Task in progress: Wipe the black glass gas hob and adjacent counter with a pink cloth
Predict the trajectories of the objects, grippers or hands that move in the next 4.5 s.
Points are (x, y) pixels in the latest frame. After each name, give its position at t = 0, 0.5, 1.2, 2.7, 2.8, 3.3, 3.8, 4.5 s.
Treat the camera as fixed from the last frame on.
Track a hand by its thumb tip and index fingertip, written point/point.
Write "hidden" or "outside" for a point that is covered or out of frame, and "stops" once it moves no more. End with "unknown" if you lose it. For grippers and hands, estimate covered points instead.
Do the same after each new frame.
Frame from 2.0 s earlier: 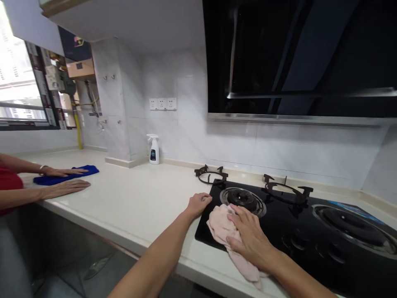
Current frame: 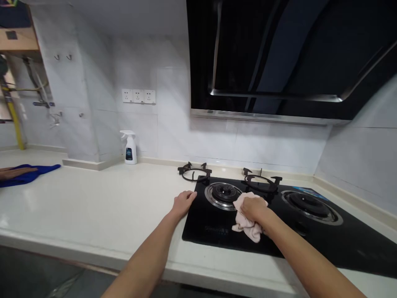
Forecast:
pink cloth: (249, 216) (247, 216) (245, 216) (330, 269) (334, 263) (364, 235) (356, 222) (364, 236)

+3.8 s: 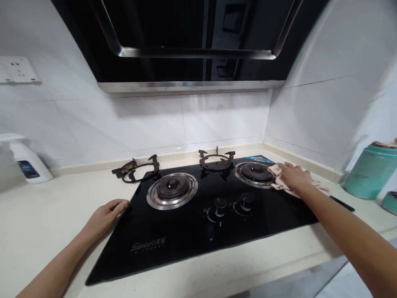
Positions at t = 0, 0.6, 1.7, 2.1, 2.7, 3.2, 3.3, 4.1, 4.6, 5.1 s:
pink cloth: (292, 180) (297, 192) (275, 225) (263, 244) (168, 273) (139, 247) (139, 247) (135, 210) (119, 216) outside
left hand: (128, 202)/(129, 205) (124, 204)/(128, 208) (99, 227)/(108, 223) (24, 283)/(47, 273) (46, 287)/(55, 280) (59, 273)/(67, 252) (92, 257)/(99, 235) (137, 198)/(135, 194) (121, 208)/(120, 205) outside
right hand: (285, 172)/(279, 166) (282, 181)/(281, 178) unknown

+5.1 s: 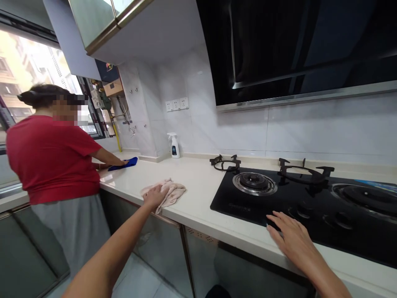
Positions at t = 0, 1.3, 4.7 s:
pink cloth: (164, 194) (309, 242) outside
left hand: (169, 187)/(164, 188) outside/(366, 269) unknown
right hand: (270, 228)/(267, 218) (313, 261)/(305, 237) outside

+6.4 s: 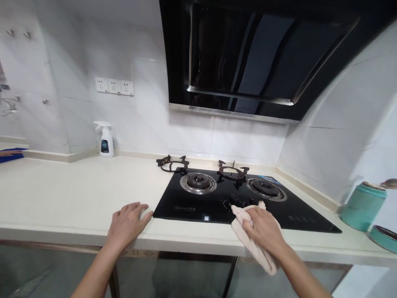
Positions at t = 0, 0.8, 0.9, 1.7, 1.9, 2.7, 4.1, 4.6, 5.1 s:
pink cloth: (254, 234) (220, 233) (219, 228) (204, 210) (186, 209) (209, 238) (215, 232) hidden hidden
right hand: (247, 220)/(246, 217) (212, 225)/(208, 218) (209, 215)/(206, 210) (193, 198)/(196, 198) (174, 199)/(178, 199) (206, 234)/(201, 227) (207, 234)/(206, 227) unknown

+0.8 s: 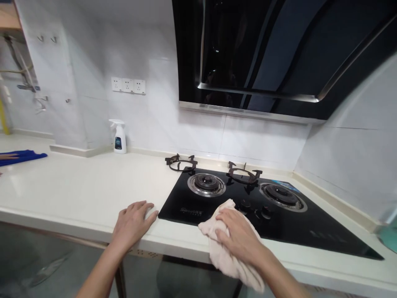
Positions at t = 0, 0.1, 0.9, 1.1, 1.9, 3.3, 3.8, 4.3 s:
pink cloth: (228, 243) (228, 236) (211, 214) (192, 212) (216, 247) (222, 242) hidden hidden
right hand: (219, 233)/(216, 224) (216, 220)/(214, 215) (200, 200)/(204, 201) (180, 200)/(184, 200) (213, 243)/(207, 234) (214, 243)/(213, 234) unknown

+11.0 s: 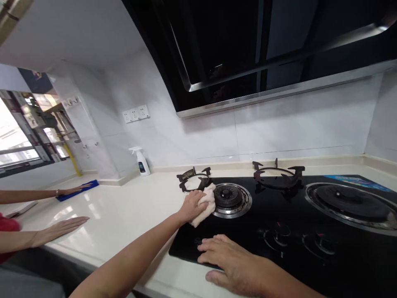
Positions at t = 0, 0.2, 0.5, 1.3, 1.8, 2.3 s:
pink cloth: (203, 205) (195, 218) (184, 211) (180, 219) (158, 213) (175, 191)
left hand: (205, 203)/(206, 199) (190, 218)/(197, 212) (187, 204)/(186, 198) (185, 213)/(187, 206) (165, 206)/(165, 199) (181, 185)/(178, 181)
right hand: (208, 284)/(197, 264) (208, 286)/(196, 265) (207, 284)/(196, 265) (210, 281)/(198, 263) (203, 290)/(197, 266) (207, 273)/(200, 263)

